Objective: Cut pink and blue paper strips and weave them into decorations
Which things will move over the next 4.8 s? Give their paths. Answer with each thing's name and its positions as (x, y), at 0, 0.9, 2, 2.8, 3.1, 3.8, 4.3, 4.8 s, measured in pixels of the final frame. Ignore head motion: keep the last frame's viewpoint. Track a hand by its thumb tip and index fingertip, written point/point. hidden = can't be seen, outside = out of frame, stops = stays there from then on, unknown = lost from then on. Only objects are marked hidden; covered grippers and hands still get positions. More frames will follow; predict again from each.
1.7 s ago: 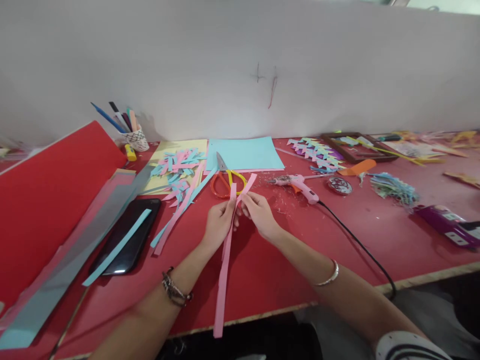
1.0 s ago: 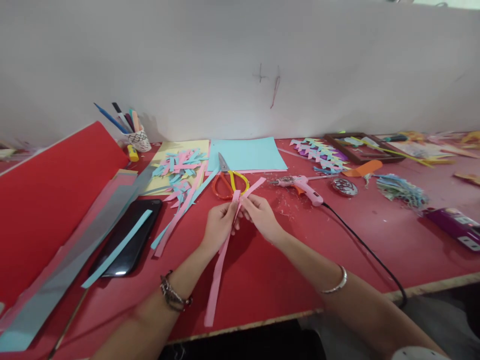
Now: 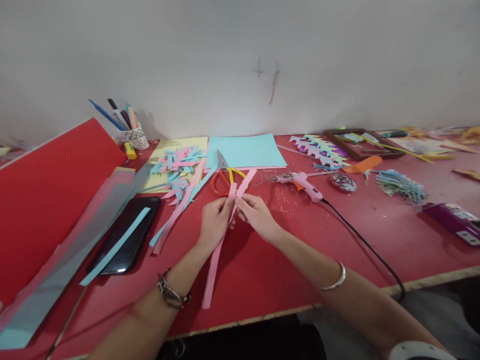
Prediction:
pink paper strip: (235, 205) (236, 203) (239, 200) (241, 196) (242, 191) (246, 188) stops
pink paper strip: (218, 246) (224, 235) (228, 215) (225, 200) (231, 194) (232, 189) (231, 188) (223, 188)

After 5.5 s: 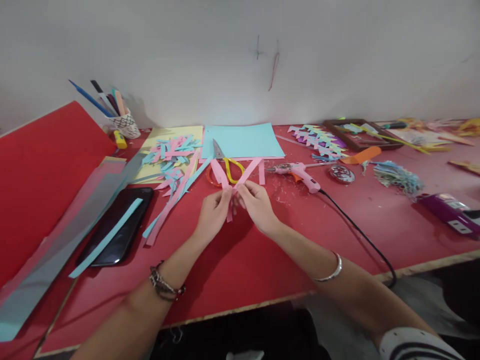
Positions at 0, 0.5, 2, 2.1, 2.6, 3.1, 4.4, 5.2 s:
pink paper strip: (246, 174) (240, 169) (249, 173) (249, 172) (253, 170) (256, 183) (226, 208) (243, 188)
pink paper strip: (221, 176) (226, 174) (212, 171) (210, 173) (214, 173) (216, 200) (198, 173) (198, 173)
left hand: (231, 184)/(232, 209) (233, 185)/(232, 213) (215, 178)/(218, 201) (214, 178)/(218, 200) (219, 184)/(217, 203) (221, 177)/(222, 199) (234, 192)/(237, 195) (237, 197)/(229, 210)
right hand: (237, 185)/(242, 199) (233, 190)/(238, 204) (237, 192)/(245, 203) (237, 191)/(244, 203) (228, 192)/(232, 206) (213, 241)/(225, 248) (232, 189)/(228, 186) (247, 181)/(243, 172)

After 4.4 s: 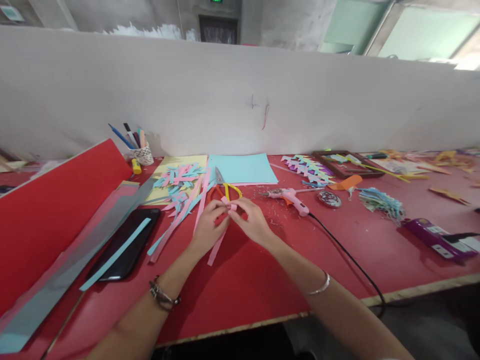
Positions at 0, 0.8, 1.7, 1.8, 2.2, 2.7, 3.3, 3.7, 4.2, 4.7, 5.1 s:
pink paper strip: (223, 228) (239, 210) (227, 230) (227, 230) (225, 230) (227, 225) (227, 210) (228, 210) (230, 235) (226, 221) (224, 225)
left hand: (230, 213)/(233, 216) (233, 218)/(226, 230) (214, 231)/(215, 241) (213, 232)/(215, 241) (216, 232)/(212, 242) (210, 226)/(211, 238) (201, 216)/(203, 227) (203, 216)/(204, 230) (200, 219)/(201, 213) (200, 224)/(201, 224) (206, 220)/(207, 227)
right hand: (228, 210)/(225, 208) (241, 203)/(239, 196) (240, 227)/(240, 233) (240, 227)/(240, 233) (236, 228)/(238, 236) (242, 224)/(243, 230) (251, 204)/(253, 213) (253, 205)/(255, 215) (249, 218)/(257, 228) (251, 215)/(257, 223) (241, 221)/(239, 206)

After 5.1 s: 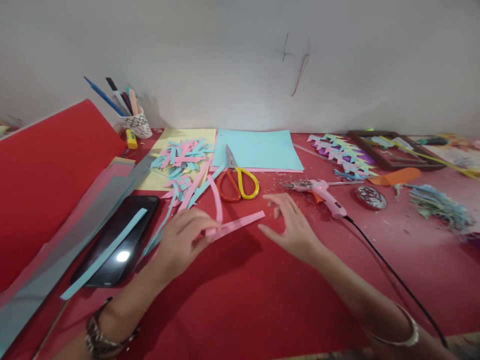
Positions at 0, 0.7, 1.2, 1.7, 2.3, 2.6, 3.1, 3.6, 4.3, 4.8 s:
pink paper strip: (218, 205) (250, 253) (247, 234) (240, 252) (243, 245) (246, 253) (240, 248) stops
left hand: (215, 227)/(216, 232) (246, 268)/(240, 267) (228, 239)/(224, 259) (244, 262)/(235, 267) (234, 248)/(236, 252) (237, 247)/(234, 259) (234, 244)/(234, 236) (237, 254)/(240, 236) (238, 247)/(240, 239) (238, 244)/(239, 246)
right hand: (260, 223)/(258, 204) (257, 240)/(252, 247) (273, 229)/(276, 234) (245, 259)/(251, 267) (256, 243)/(274, 254) (248, 252)/(247, 251) (243, 248)/(259, 259) (241, 249)/(250, 261) (243, 246)/(264, 257) (240, 247)/(264, 258)

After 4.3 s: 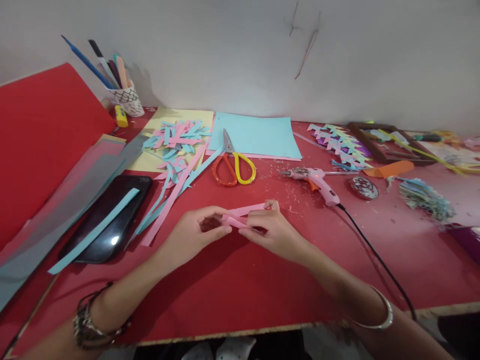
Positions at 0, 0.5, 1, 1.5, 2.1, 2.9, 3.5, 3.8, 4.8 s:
pink paper strip: (235, 223) (236, 225) (239, 221) (233, 207) (230, 193) (234, 191) (233, 192) (233, 191) (236, 196)
pink paper strip: (175, 194) (175, 194) (175, 194) (175, 194) (175, 194) (175, 194) (175, 194) (175, 194) (179, 182)
left hand: (233, 229)/(235, 222) (233, 225)/(234, 229) (227, 217)/(227, 223) (211, 201)/(212, 206) (196, 189)/(199, 193) (195, 188)/(197, 193) (195, 188)/(197, 192) (195, 189)/(198, 196) (176, 194)/(168, 196)
right hand: (238, 228)/(257, 239) (235, 229)/(258, 240) (238, 229)/(241, 222) (248, 216)/(245, 219) (262, 196)/(260, 207) (268, 189)/(268, 214) (268, 190)/(269, 216) (270, 191)/(271, 209) (268, 197)/(271, 206)

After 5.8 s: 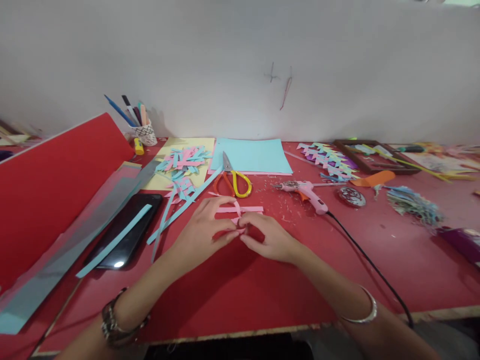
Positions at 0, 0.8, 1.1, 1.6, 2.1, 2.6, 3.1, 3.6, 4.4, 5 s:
pink paper strip: (237, 207) (242, 221) (240, 220) (237, 214) (240, 229) (237, 226) (237, 227) (241, 229) stops
left hand: (239, 232)/(236, 238) (235, 225)/(227, 240) (230, 224)/(223, 237) (215, 212)/(211, 221) (238, 231)/(238, 238) (237, 227)/(238, 216) (235, 226)/(240, 231) (237, 228)/(241, 229) (237, 228)/(239, 227) (233, 225)/(234, 229)
right hand: (243, 237)/(239, 236) (251, 219)/(261, 233) (253, 216)/(265, 229) (260, 210)/(269, 223) (239, 232)/(244, 242) (238, 229)/(247, 240) (239, 231)/(244, 237) (239, 229)/(234, 228) (239, 228)/(244, 242) (240, 228)/(247, 239)

